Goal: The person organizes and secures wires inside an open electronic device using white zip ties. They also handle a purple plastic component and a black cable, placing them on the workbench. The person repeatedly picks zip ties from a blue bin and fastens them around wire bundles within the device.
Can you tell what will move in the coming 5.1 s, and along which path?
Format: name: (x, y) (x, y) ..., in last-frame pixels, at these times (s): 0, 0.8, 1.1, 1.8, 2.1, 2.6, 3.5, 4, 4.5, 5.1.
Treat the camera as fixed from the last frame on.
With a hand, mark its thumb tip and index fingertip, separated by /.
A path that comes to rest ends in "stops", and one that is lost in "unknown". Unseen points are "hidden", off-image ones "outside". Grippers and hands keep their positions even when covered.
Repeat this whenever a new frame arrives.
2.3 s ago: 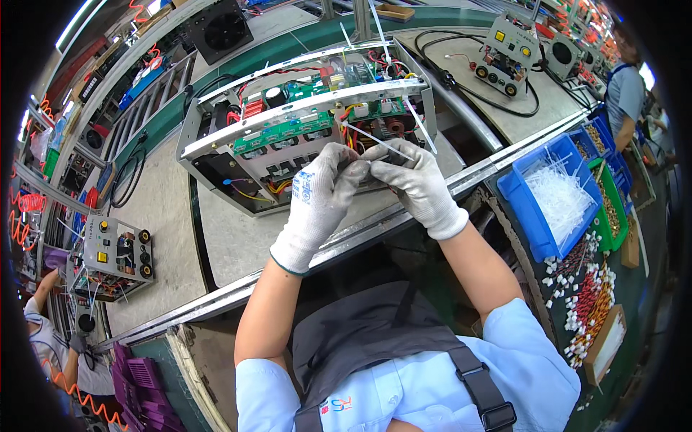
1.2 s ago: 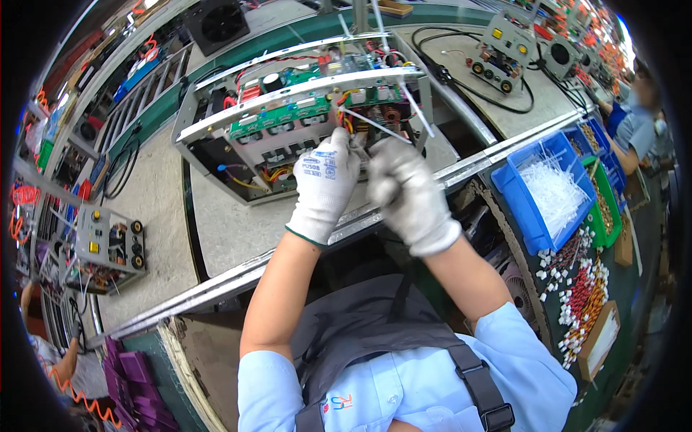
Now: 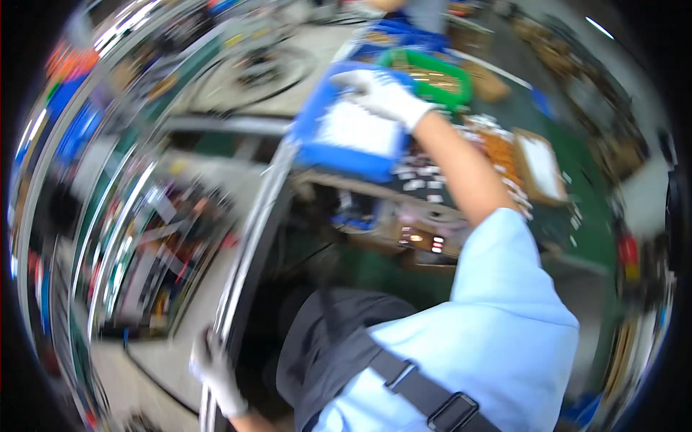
white zip tie: hidden hidden hidden (233, 232) (228, 237) (210, 239) (201, 256) (202, 257) (204, 268) (203, 261)
red and black wire bundle: hidden (239, 231) (239, 231) (228, 237) (227, 239) (205, 243) (198, 258) stops
left hand: (212, 332)/(211, 326) (239, 316)/(234, 313) (229, 333)/(226, 329) (226, 238)/(220, 235) (224, 244)/(222, 241) (195, 255)/(192, 255) (186, 266)/(193, 268) (191, 262)/(189, 273) (185, 266)/(184, 271) (190, 260)/(192, 261)
right hand: (367, 91)/(356, 74) (554, 144)/(553, 144) (532, 85)/(521, 72) (235, 237)/(234, 238) (241, 249)/(235, 245) (214, 233)/(216, 233) (203, 250)/(203, 252) (204, 259)/(202, 257) (206, 263)/(206, 263) (205, 262)/(204, 262)

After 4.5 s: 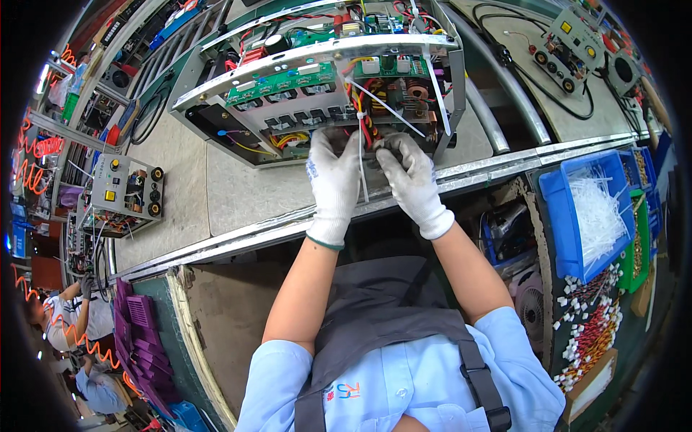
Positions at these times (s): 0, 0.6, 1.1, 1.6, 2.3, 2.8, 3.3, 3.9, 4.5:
white zip tie: (373, 153) (379, 147) (449, 114) (413, 113) (443, 101) (462, 100) (455, 105) (435, 110) (424, 122)
red and black wire bundle: (365, 141) (369, 137) (372, 132) (380, 132) (405, 129) (426, 122) (431, 122) (426, 116) (423, 117)
left hand: (355, 132)/(347, 133) (367, 133)/(365, 134) (371, 136)/(362, 129) (378, 135)/(372, 128) (405, 125)/(398, 131) (424, 121)/(419, 123) (426, 120)/(424, 116) (429, 119)/(425, 116) (413, 126)/(415, 110)
right hand: (379, 152)/(379, 152) (380, 151)/(377, 149) (467, 121)/(474, 107) (429, 112)/(429, 101) (448, 99)/(454, 94) (457, 101)/(462, 101) (457, 102)/(461, 98) (449, 119)/(451, 112) (435, 128)/(440, 123)

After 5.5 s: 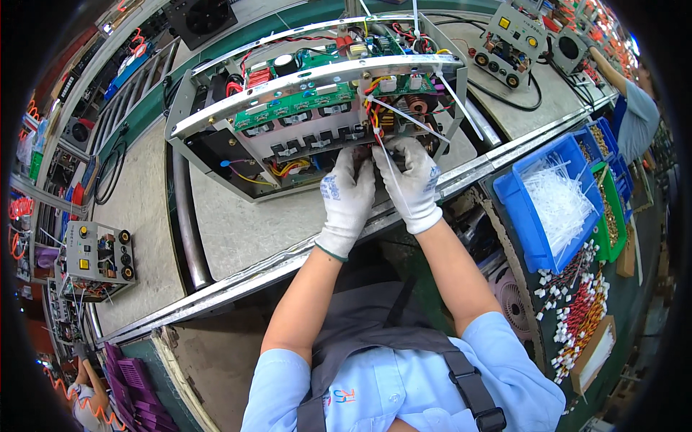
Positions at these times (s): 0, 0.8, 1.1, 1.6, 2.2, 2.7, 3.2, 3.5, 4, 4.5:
open gray welding machine: (316, 108) (316, 108) (316, 108) (316, 108) (316, 108) (316, 108) (333, 104) (316, 106) (227, 147) (226, 132)
white zip tie: (372, 153) (391, 152) (393, 152) (391, 154) (371, 155) (380, 163) (385, 163) hidden hidden hidden
red and black wire bundle: (365, 151) (380, 147) (382, 148) (380, 147) (366, 148) (372, 153) (380, 148) hidden hidden hidden
left hand: (369, 160)/(365, 152) (389, 164)/(385, 157) (387, 168)/(382, 160) (389, 163)/(378, 156) (365, 148)/(370, 150) (362, 156)/(365, 152) (356, 201)/(350, 171) (235, 228)/(210, 203) (155, 214)/(121, 206) (169, 118)/(151, 126)
right hand: (378, 154)/(387, 147) (406, 149)/(399, 140) (404, 152)/(401, 144) (403, 160)/(399, 152) (395, 154)/(393, 152) (398, 171)/(393, 167) (447, 122)/(455, 109) (433, 131)/(442, 109) (360, 166)/(370, 138) (358, 100)/(352, 89)

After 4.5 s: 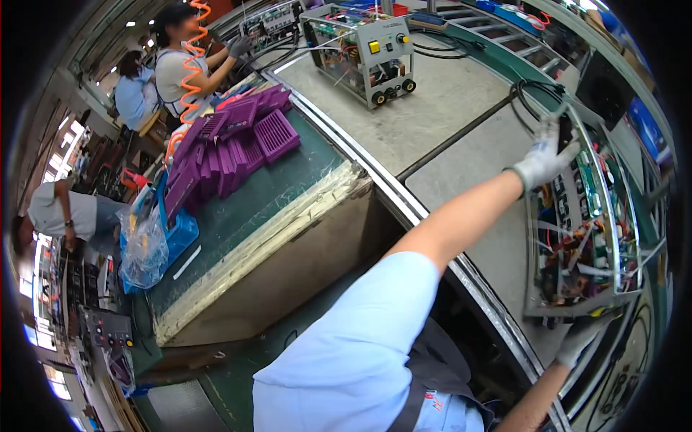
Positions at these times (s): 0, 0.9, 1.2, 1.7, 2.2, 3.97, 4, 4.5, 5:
open gray welding machine: (582, 221) (575, 215) (577, 221) (576, 238) (576, 238) (557, 222) (557, 219) (560, 197) (582, 219)
purple plastic vent panel: hidden hidden (230, 110) (260, 112) (508, 339) (531, 289) (530, 288) (536, 278) (560, 308)
left hand: (573, 148)/(551, 116) (239, 129)/(243, 96) (246, 135)/(239, 109) (267, 129)/(254, 101) (480, 328)/(511, 324) (500, 285)/(512, 261) (500, 284)/(512, 260) (515, 280)/(521, 244) (382, 154)/(386, 137)
right hand: (604, 313)/(607, 298) (577, 320)/(588, 304) (573, 330)/(577, 310) (568, 381)/(575, 360) (511, 348)/(532, 334) (542, 308)/(557, 291) (543, 305)/(558, 289) (566, 288)/(569, 277) (579, 335)/(592, 319)

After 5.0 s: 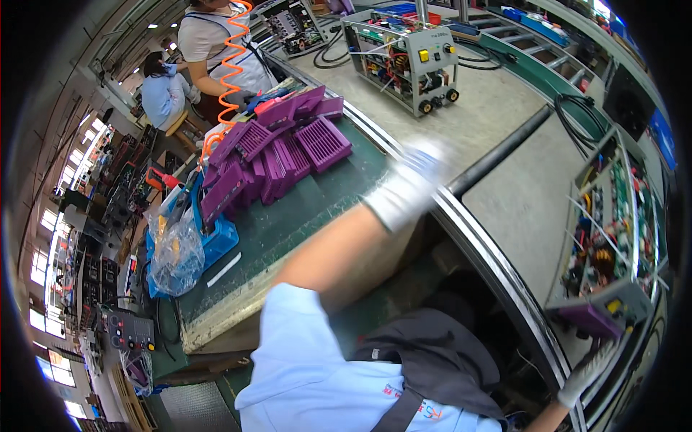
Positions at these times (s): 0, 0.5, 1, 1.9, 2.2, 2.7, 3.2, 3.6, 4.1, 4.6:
open gray welding machine: (400, 63) (400, 63) (394, 59) (423, 77) (421, 81) (410, 73) (410, 70) (411, 66) (415, 65) (458, 76)
purple plastic vent panel: (589, 320) (586, 337) stops
purple plastic vent panel: hidden (290, 104) (495, 135) (458, 125) (456, 122) (434, 106) (430, 101) (432, 98) (435, 103) (465, 100)
left hand: (439, 168)/(443, 150) (278, 103)/(268, 104) (413, 98)/(399, 90) (420, 151)/(419, 134) (427, 149)/(410, 130) (417, 133)/(408, 119) (413, 128)/(404, 115) (415, 113)/(401, 106) (413, 104)/(408, 105) (516, 155)/(517, 115)
right hand: (605, 346)/(617, 330) (500, 239)/(505, 221) (495, 155)/(492, 152) (467, 136)/(470, 122) (468, 134)/(472, 118) (451, 118)/(453, 99) (451, 87)/(448, 93) (452, 88)/(449, 92) (457, 90)/(454, 93) (604, 357)/(626, 358)

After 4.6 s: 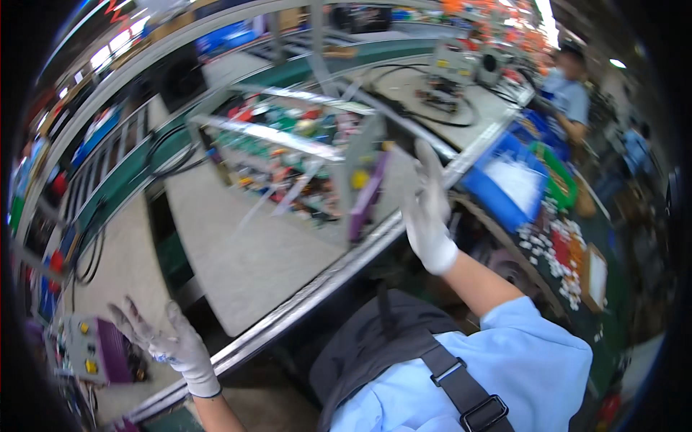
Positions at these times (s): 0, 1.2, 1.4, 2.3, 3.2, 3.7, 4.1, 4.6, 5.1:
open gray welding machine: (449, 76) (448, 78) (445, 76) (395, 87) (369, 100) (411, 95) (395, 91) (364, 90) (364, 89)
black power cable: (422, 117) (409, 120) (406, 123) (351, 154) (299, 207) (377, 169) (360, 182) (336, 185) (331, 181)
gray pallet board: (443, 108) (429, 109) (433, 109) (424, 115) (428, 129) (423, 134) (420, 128) stops
left hand: (164, 303)/(127, 295) (337, 185)/(328, 170) (322, 188)/(314, 173) (321, 139)/(310, 126) (254, 129)/(254, 134) (399, 72)/(396, 66) (384, 96)/(380, 81) (324, 84)/(311, 75) (308, 83)/(304, 77)
right hand: (388, 197)/(399, 158) (441, 144)/(452, 137) (436, 149)/(445, 141) (375, 181)/(389, 177) (398, 196)/(404, 170) (402, 178)/(416, 154) (356, 156)/(370, 135) (396, 115)/(389, 113) (404, 87)/(395, 95)

